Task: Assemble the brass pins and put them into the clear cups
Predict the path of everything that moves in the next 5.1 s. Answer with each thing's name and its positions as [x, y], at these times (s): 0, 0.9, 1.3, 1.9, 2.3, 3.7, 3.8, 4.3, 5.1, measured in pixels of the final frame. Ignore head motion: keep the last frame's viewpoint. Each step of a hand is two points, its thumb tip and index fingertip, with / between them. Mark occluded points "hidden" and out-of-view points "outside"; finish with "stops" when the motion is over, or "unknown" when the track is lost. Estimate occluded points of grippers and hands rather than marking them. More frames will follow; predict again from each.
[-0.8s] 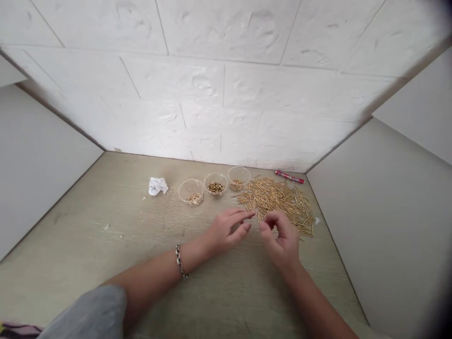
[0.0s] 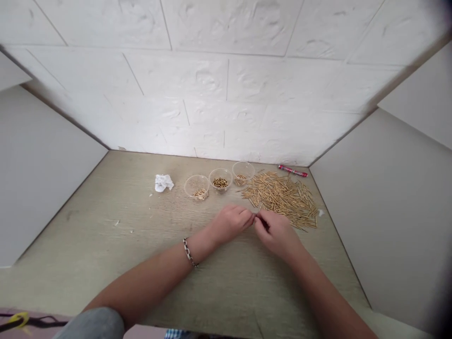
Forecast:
small brass pin: [255, 216] [255, 214] [252, 215] [250, 213] [249, 213] [246, 212] [246, 211] [245, 210] hidden
left hand: [255, 220]/[245, 223] [248, 217]/[246, 219] [244, 220]/[242, 223] [242, 219]/[240, 220] [242, 219]/[240, 221] [243, 213]/[239, 215] [243, 213]/[239, 215] [242, 215]/[238, 216] [207, 184]/[212, 173]
right hand: [256, 221]/[260, 230] [258, 217]/[254, 225] [254, 219]/[250, 223] [252, 217]/[250, 220] [251, 217]/[249, 220] [249, 216]/[245, 218] [248, 217]/[245, 219] [247, 217]/[245, 219] [282, 207]/[274, 192]

